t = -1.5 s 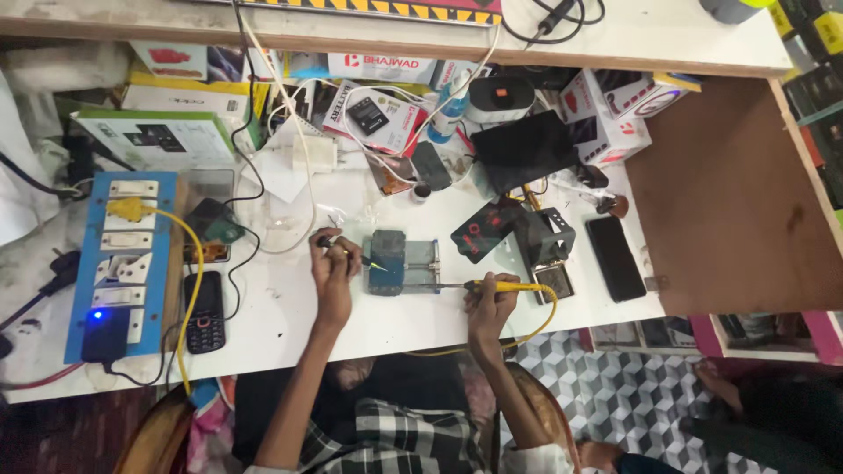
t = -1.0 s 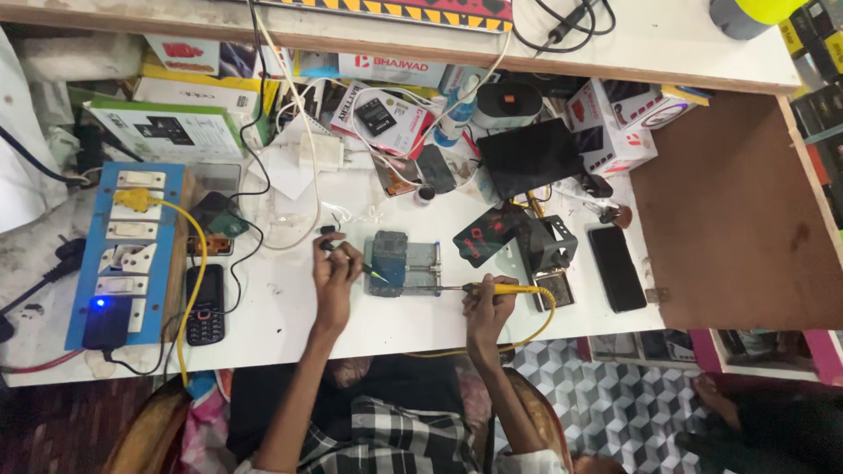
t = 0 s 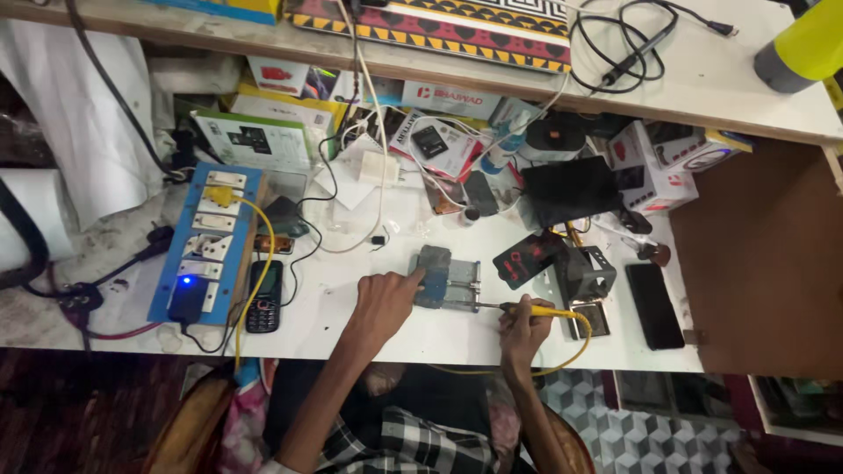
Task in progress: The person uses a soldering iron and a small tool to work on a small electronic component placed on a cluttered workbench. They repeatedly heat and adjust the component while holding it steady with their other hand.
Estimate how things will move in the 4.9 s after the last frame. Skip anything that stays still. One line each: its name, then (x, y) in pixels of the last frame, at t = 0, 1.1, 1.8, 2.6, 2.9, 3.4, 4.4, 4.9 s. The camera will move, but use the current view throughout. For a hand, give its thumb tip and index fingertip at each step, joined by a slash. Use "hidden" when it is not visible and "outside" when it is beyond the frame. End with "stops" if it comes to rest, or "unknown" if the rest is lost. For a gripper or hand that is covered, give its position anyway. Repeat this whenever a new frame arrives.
left hand: (412, 287)/(418, 272) (385, 246)/(394, 233) (389, 244)/(396, 232) (392, 247)/(396, 233) (394, 246)/(395, 233) (395, 246)/(394, 233) (391, 238)/(391, 228) (380, 236)/(383, 226)

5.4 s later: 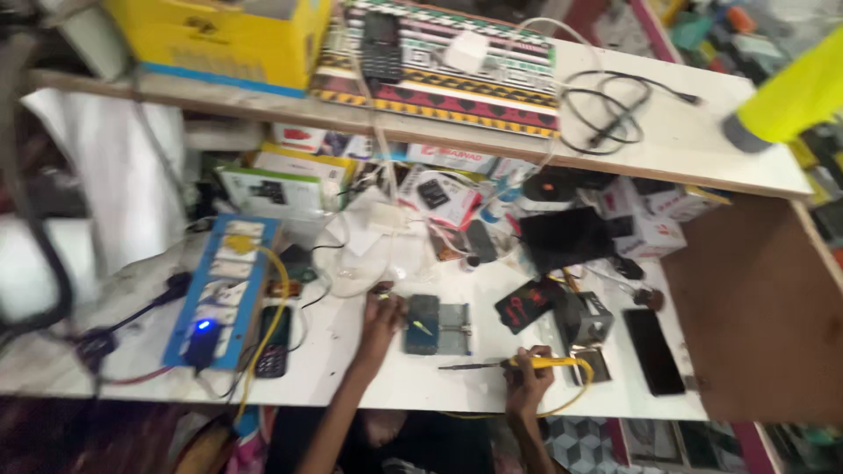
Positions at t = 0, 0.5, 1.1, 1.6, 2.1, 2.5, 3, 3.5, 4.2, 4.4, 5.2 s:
left hand: (393, 290)/(392, 278) (396, 294)/(396, 285) (396, 301)/(399, 292) outside unknown
right hand: (518, 349)/(529, 352) (521, 354)/(532, 361) (521, 353)/(530, 361) (526, 348)/(535, 357) stops

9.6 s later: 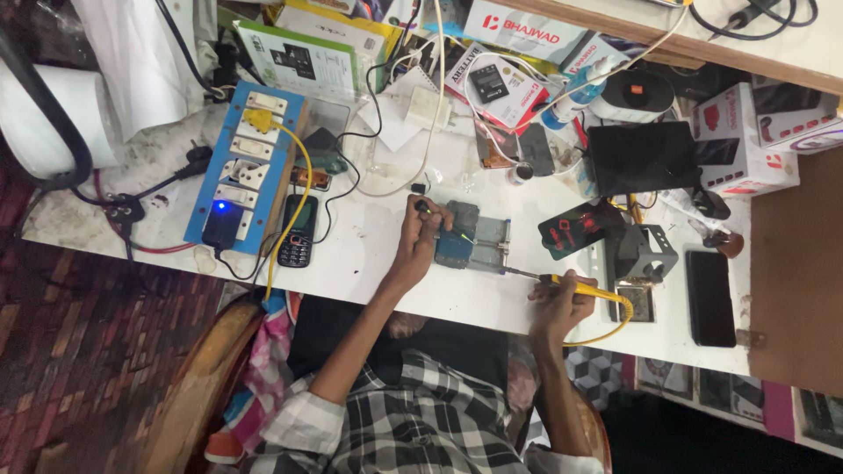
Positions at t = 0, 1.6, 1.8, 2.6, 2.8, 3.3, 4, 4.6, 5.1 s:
small black and green screwdriver: (443, 222) hidden hidden (421, 331) (419, 357) (418, 401) (455, 247) (440, 238) (443, 241)

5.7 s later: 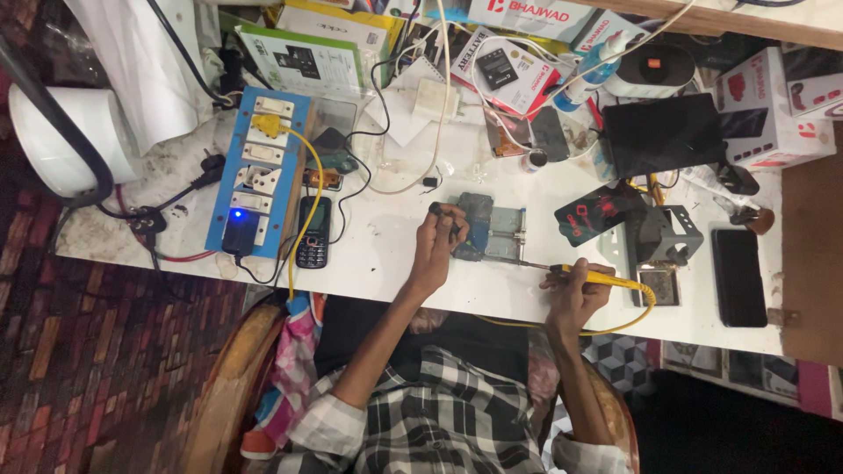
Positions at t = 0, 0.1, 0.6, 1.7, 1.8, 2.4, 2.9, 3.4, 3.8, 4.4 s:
yellow soldering iron: (576, 273) (575, 271) (576, 274) (581, 267) (578, 265) (573, 268) (592, 267) (582, 268) stops
right hand: (584, 261)/(581, 266) (585, 261)/(583, 266) (584, 264)/(583, 269) (590, 256)/(585, 263) (589, 255)/(584, 262) (583, 257)/(579, 262) (601, 259)/(593, 262) (591, 257)/(582, 261) stops

